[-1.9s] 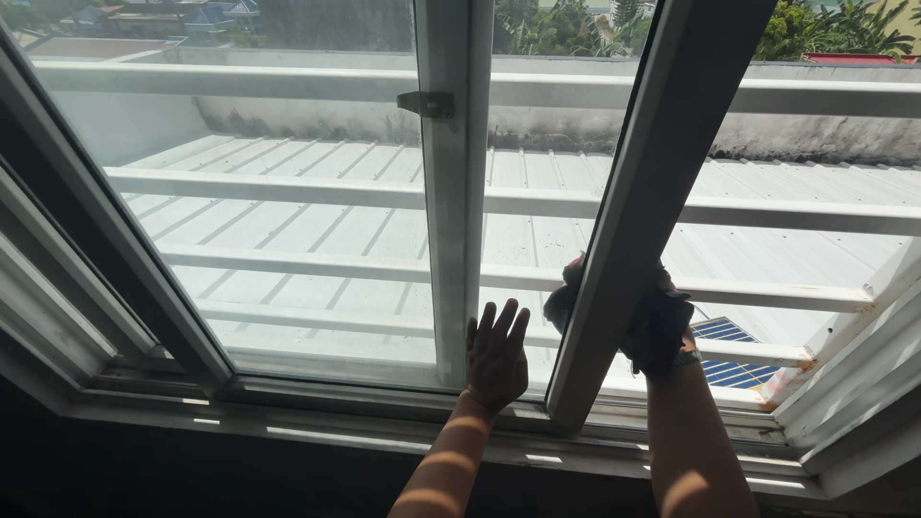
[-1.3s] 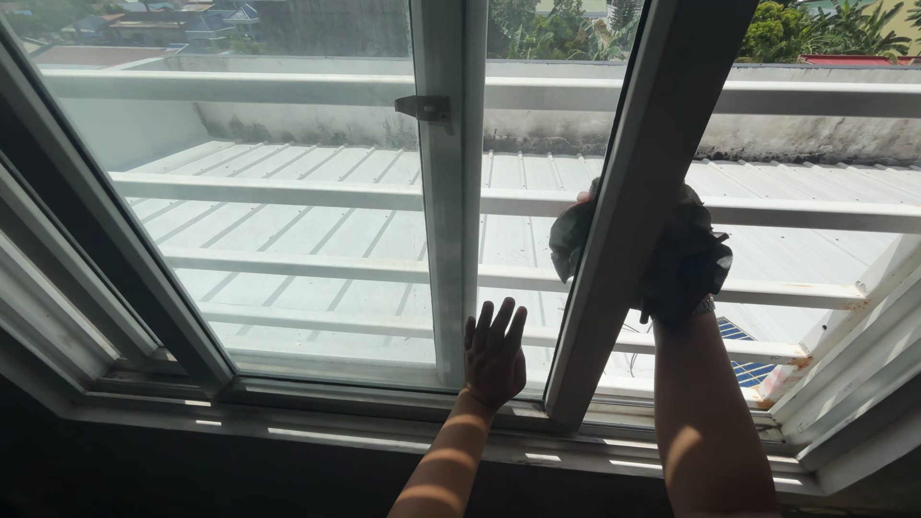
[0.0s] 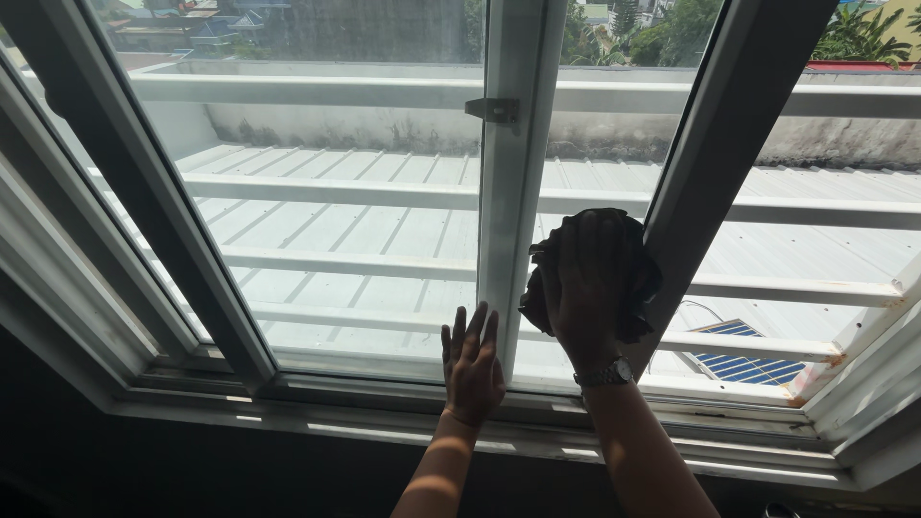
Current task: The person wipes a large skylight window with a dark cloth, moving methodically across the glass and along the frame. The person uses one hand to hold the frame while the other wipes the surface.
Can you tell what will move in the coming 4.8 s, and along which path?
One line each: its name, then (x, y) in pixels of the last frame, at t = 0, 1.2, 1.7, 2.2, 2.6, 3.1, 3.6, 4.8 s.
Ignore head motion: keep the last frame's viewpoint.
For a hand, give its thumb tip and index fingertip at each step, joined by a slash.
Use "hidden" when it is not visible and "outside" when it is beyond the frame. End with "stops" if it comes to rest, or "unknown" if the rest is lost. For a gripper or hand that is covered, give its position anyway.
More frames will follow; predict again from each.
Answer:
dark cleaning cloth: (591, 276) (560, 292) (504, 256) (497, 268) (498, 319) (529, 291) (520, 336) (418, 317)
sliding window sash with lever handle: (410, 180) (421, 188) (409, 185) (414, 189) (426, 197) stops
left hand: (487, 350)/(498, 316) (479, 364)/(495, 325) (437, 323)/(432, 287) (436, 326)/(433, 292) (435, 329)/(432, 295) (442, 329)/(439, 296) (449, 327)/(444, 292) (312, 345)/(320, 311)
right hand: (542, 262)/(563, 230) (517, 279)/(533, 251) (463, 245)/(463, 217) (457, 262)/(464, 231) (462, 307)/(477, 284) (492, 292)/(512, 255) (494, 338)/(497, 301) (392, 320)/(404, 283)

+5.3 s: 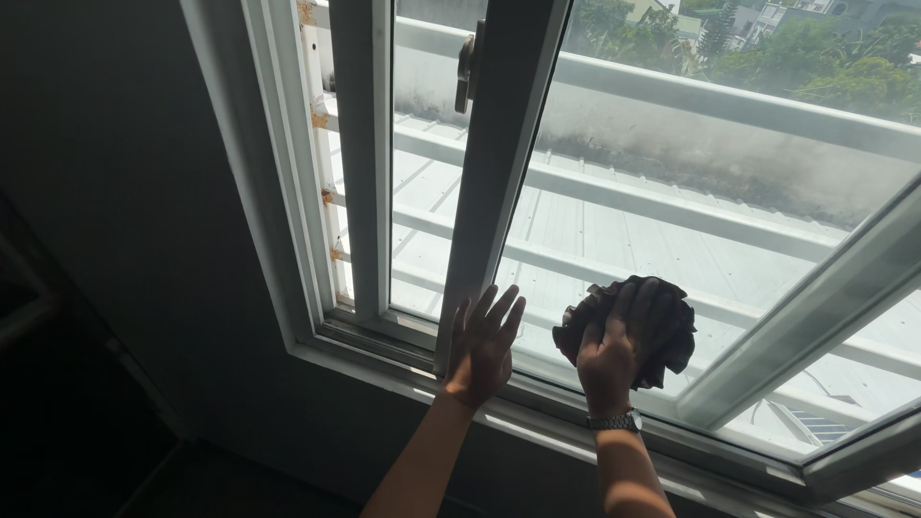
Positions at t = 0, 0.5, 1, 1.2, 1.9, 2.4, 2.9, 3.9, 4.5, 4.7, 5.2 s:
dark cleaning cloth: (626, 331) (568, 316) (514, 321) (508, 324) (493, 318) (488, 313) (485, 315) (674, 337) (737, 362) (738, 389) (742, 402)
sliding window sash with lever handle: (719, 223) (719, 223) (719, 223) (719, 223) (703, 211) (693, 209) (686, 210) (701, 215) stops
sliding window sash with metal catch: (604, 194) (604, 194) (604, 194) (612, 187) (637, 190) (656, 196) (672, 203) (686, 210) stops
left hand: (501, 332)/(523, 299) (470, 315)/(470, 280) (410, 265)/(369, 231) (404, 256)/(364, 225) (398, 259)/(380, 224) (404, 260)/(396, 236) (418, 260)/(429, 252) (535, 342)/(521, 289) (629, 394)/(646, 349) (676, 399)/(676, 356) (727, 408)/(737, 391)
right hand: (590, 324)/(618, 292) (534, 308)/(551, 274) (492, 313)/(500, 279) (487, 317)/(499, 286) (475, 316)/(476, 278) (468, 309)/(470, 273) (464, 311)/(462, 270) (639, 326)/(662, 290) (706, 360)/(736, 319) (694, 380)/(715, 347) (724, 402)/(739, 371)

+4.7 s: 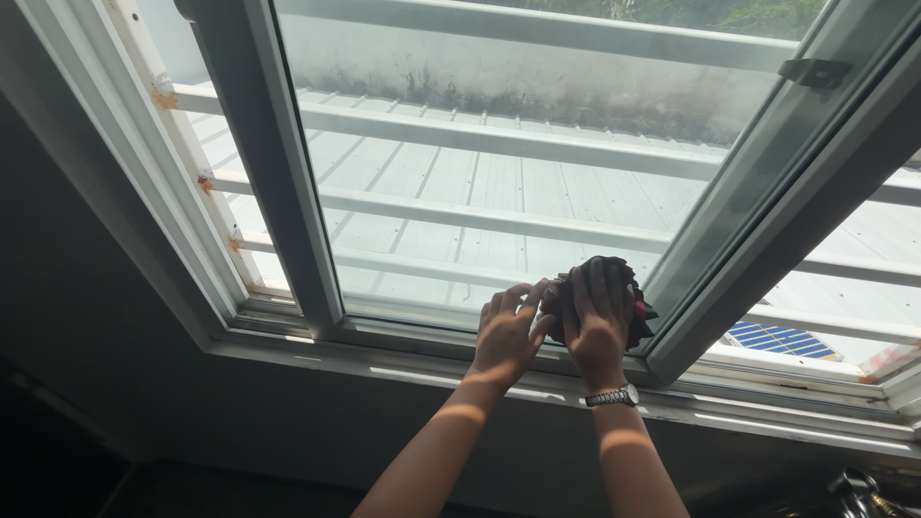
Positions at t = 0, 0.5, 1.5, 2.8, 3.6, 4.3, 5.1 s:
dark cleaning cloth: (596, 302) (600, 312) (515, 262) (474, 247) (506, 259) (519, 279) (549, 261)
left hand: (549, 322)/(543, 283) (583, 320)/(587, 303) (527, 290)/(534, 262) (497, 279)/(501, 253) (536, 278)/(546, 250) (551, 295)/(558, 269) (586, 296)/(581, 291)
right hand: (562, 302)/(573, 268) (593, 317)/(600, 286) (557, 318)/(555, 294) (543, 349)/(548, 344) (546, 350)/(552, 342) (585, 314)/(604, 289) (585, 314)/(603, 286)

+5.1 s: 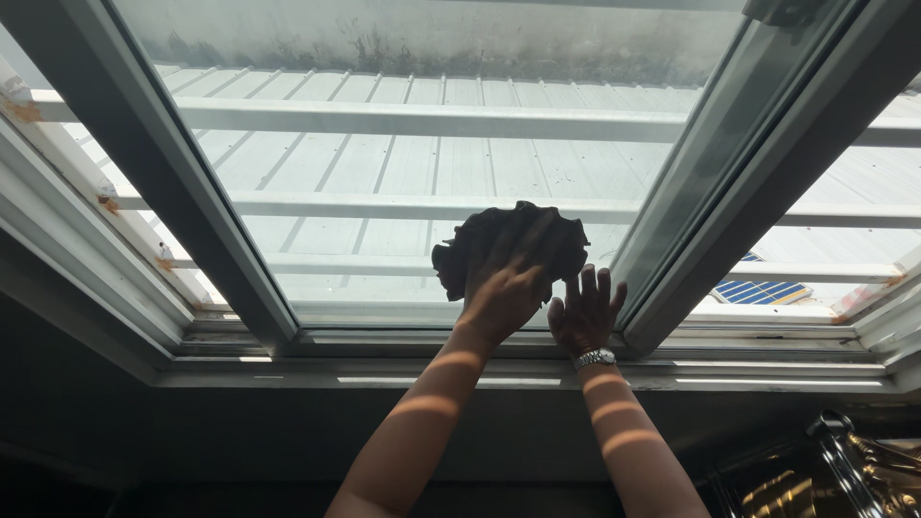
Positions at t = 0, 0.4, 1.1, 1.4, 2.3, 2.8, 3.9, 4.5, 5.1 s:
dark cleaning cloth: (511, 250) (510, 266) (520, 253) (524, 248) (524, 275) (505, 273) (501, 234) (572, 174) (644, 107)
left hand: (552, 285)/(547, 279) (538, 297)/(554, 258) (555, 293)/(560, 259) (551, 292)/(552, 270) (554, 295)/(564, 258) (544, 286)/(545, 250) (544, 247)/(546, 210) (617, 198)/(639, 152) (686, 137)/(727, 73)

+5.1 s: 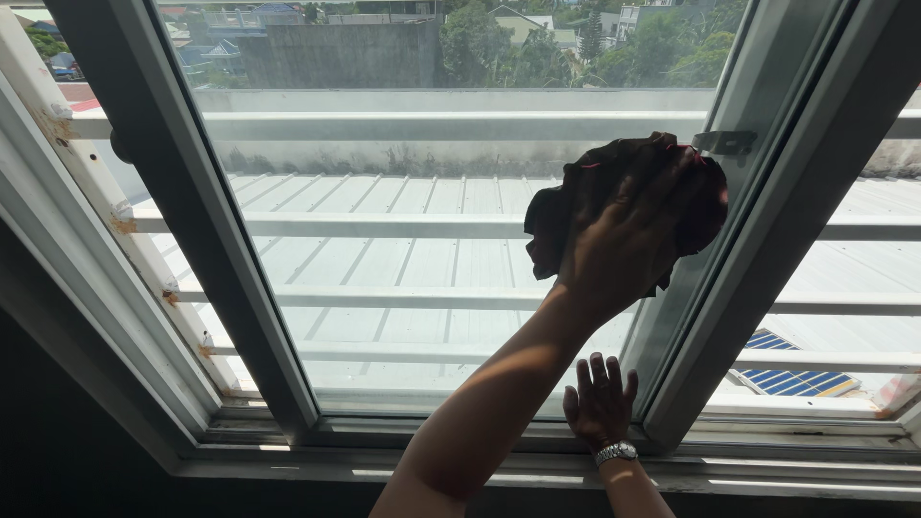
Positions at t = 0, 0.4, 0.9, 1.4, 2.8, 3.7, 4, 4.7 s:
dark cleaning cloth: (627, 211) (570, 274) (471, 286) (437, 332) (411, 250) (382, 290) (366, 268) (343, 312)
left hand: (668, 235)/(693, 186) (621, 284)/(634, 243) (520, 285)/(513, 240) (482, 336)/(477, 301) (459, 270)/(452, 255) (407, 269)/(382, 243) (396, 254)/(370, 226) (365, 292)/(332, 265)
right hand: (571, 390)/(584, 360) (570, 390)/(581, 361) (568, 394)/(579, 364) (561, 383)/(576, 355) (534, 302)/(554, 262) stops

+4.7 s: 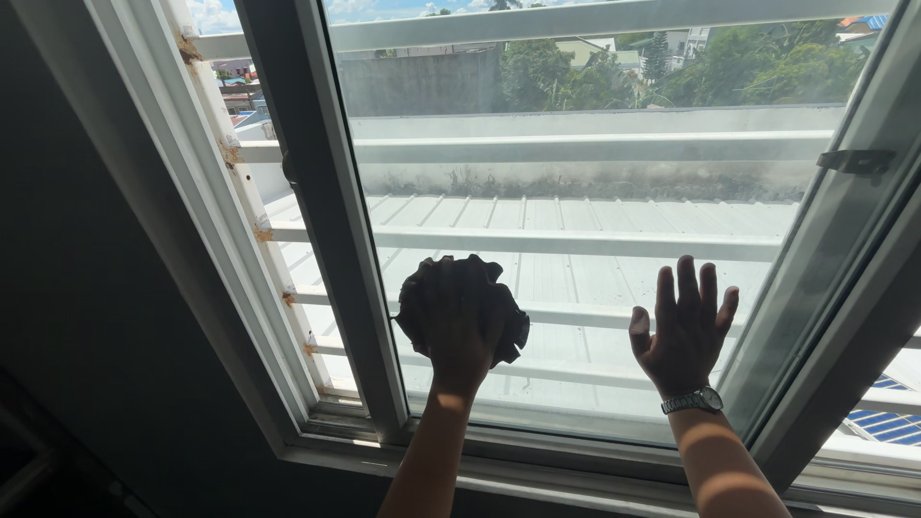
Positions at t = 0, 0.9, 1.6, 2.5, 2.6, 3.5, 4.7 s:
dark cleaning cloth: (460, 309) (431, 279) (421, 268) (540, 302) (541, 290) (591, 293) (546, 357)
left hand: (482, 291)/(452, 264) (454, 263)/(417, 234) (440, 243)/(402, 213) (575, 276)/(574, 230) (585, 289)/(590, 249) (646, 303)/(663, 261) (585, 366)/(603, 332)

